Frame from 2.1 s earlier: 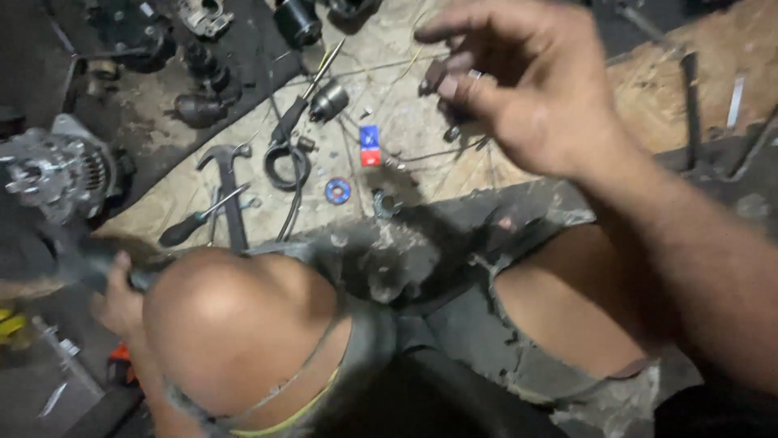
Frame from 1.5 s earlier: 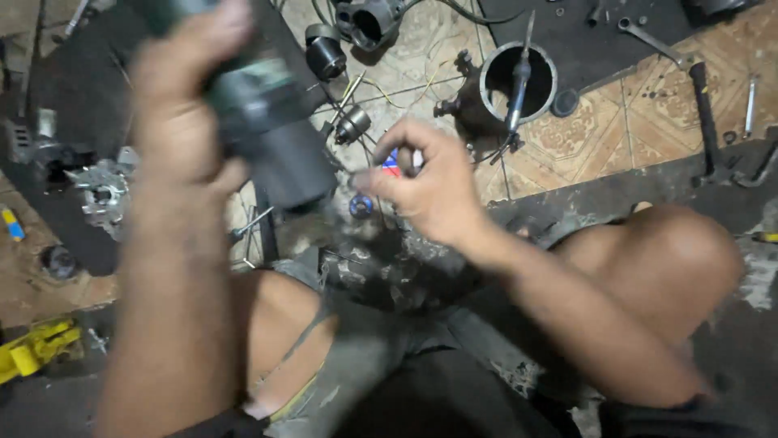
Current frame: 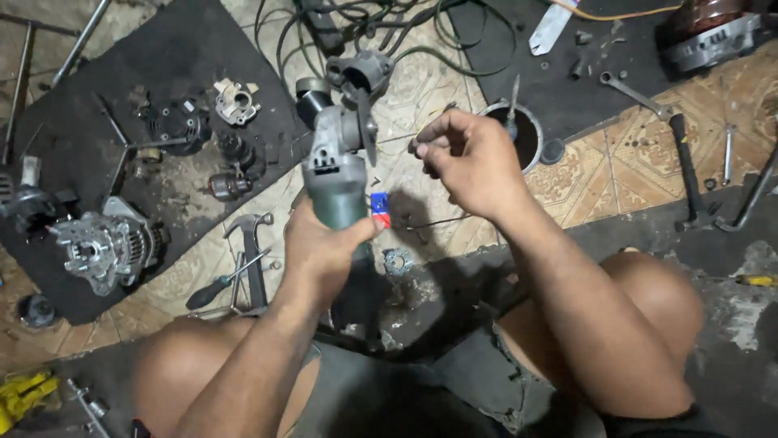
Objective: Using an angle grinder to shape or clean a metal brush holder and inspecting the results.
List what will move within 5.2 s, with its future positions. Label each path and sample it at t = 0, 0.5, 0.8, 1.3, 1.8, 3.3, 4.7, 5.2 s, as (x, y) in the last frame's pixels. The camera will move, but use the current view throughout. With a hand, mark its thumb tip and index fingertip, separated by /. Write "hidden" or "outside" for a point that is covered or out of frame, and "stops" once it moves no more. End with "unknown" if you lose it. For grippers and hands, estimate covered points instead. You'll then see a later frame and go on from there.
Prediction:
green and silver angle grinder: (339, 207) (345, 214) (340, 218) (352, 222) stops
small metal brush piece: (415, 146) (417, 159) (421, 160) (411, 165) (406, 177) (411, 169) (406, 173) (404, 175)
left hand: (386, 224)/(356, 201) (392, 230)/(361, 202) (392, 231)/(359, 204) (402, 236)/(368, 209) (394, 246)/(371, 212) (399, 243)/(368, 209) (387, 249)/(371, 209) (395, 249)/(370, 209)
right hand: (426, 154)/(422, 141) (430, 162)/(426, 146) (430, 169)/(426, 157) (423, 173)/(417, 170) (422, 187)/(416, 184) (424, 175)/(419, 158) (417, 180)/(411, 165) (415, 181)/(411, 168)

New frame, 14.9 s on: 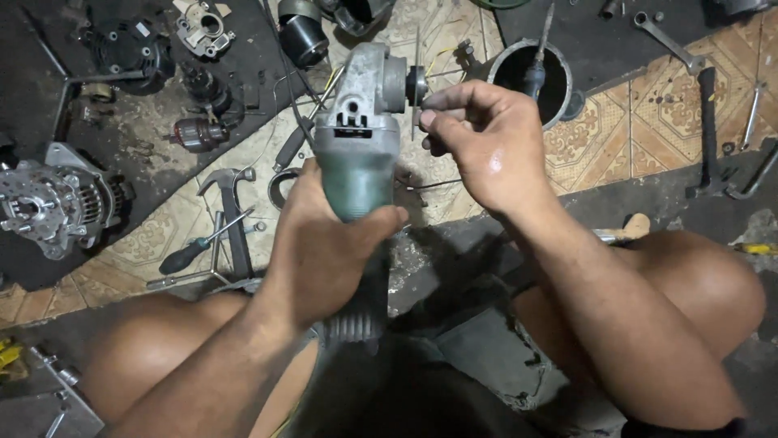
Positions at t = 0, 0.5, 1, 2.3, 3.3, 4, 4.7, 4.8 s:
green and silver angle grinder: (356, 187) (359, 187) (357, 185) (356, 188) (358, 187) (339, 172) (338, 176) (341, 180)
left hand: (394, 214)/(379, 171) (396, 213)/(379, 166) (394, 210)/(377, 171) (393, 216)/(377, 169) (394, 214)/(380, 171) (377, 199)/(369, 154) (377, 201)/(368, 180) (378, 204)/(368, 182)
right hand: (429, 121)/(428, 111) (429, 125)/(429, 115) (427, 129)/(426, 123) (430, 128)/(428, 108) (426, 134)/(425, 118) (433, 121)/(439, 97) (430, 130)/(425, 121) (431, 129)/(424, 126)

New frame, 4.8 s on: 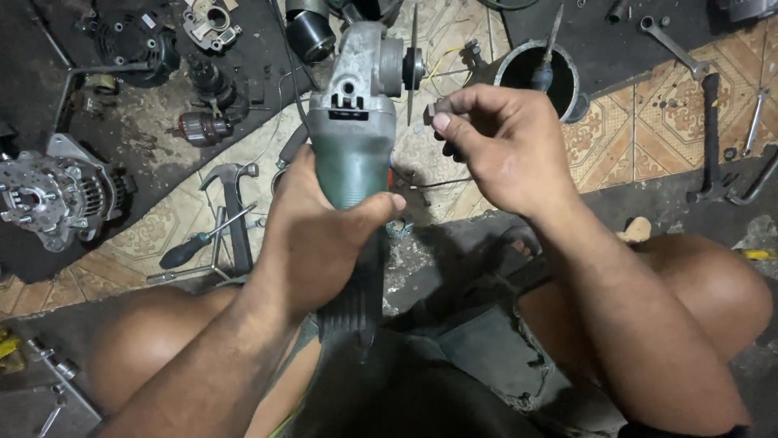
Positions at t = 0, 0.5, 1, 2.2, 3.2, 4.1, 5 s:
green and silver angle grinder: (353, 175) (365, 182) (369, 186) (354, 174) (363, 184) (367, 180) (356, 179)
left hand: (389, 201)/(379, 178) (401, 215)/(381, 158) (405, 219)/(388, 165) (396, 207)/(378, 146) (404, 214)/(383, 160) (398, 209)/(392, 188) (394, 208)/(380, 158)
right hand: (442, 125)/(435, 122) (444, 125)/(439, 137) (445, 128)/(439, 138) (446, 112)/(476, 113) (439, 122)/(437, 112) (444, 131)/(470, 118) (455, 125)/(466, 100)

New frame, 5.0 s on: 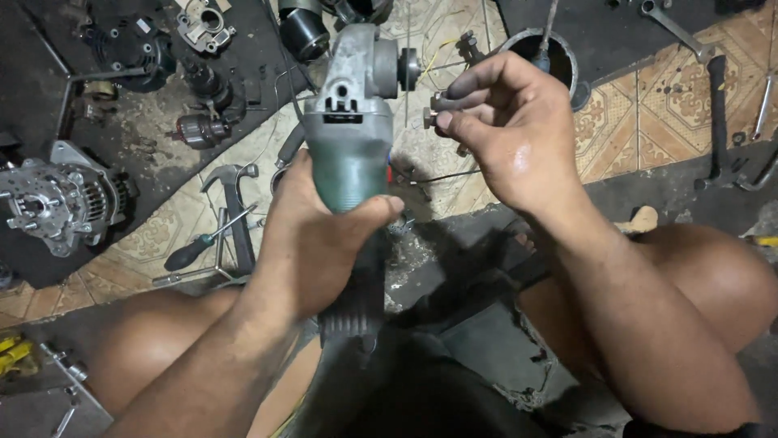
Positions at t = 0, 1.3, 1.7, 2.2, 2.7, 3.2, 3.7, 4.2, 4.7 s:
left hand: (388, 207)/(373, 157) (403, 215)/(382, 164) (402, 213)/(376, 160) (402, 214)/(375, 159) (404, 212)/(378, 162) (392, 203)/(391, 178) (398, 214)/(381, 163) (405, 217)/(379, 161) (405, 216)/(379, 164)
right hand: (449, 121)/(458, 95) (434, 124)/(433, 109) (432, 125)/(428, 108) (432, 127)/(426, 111) (432, 127)/(427, 112) (433, 124)/(435, 103) (438, 118)/(436, 104) (433, 124)/(435, 106) (433, 126)/(434, 110)

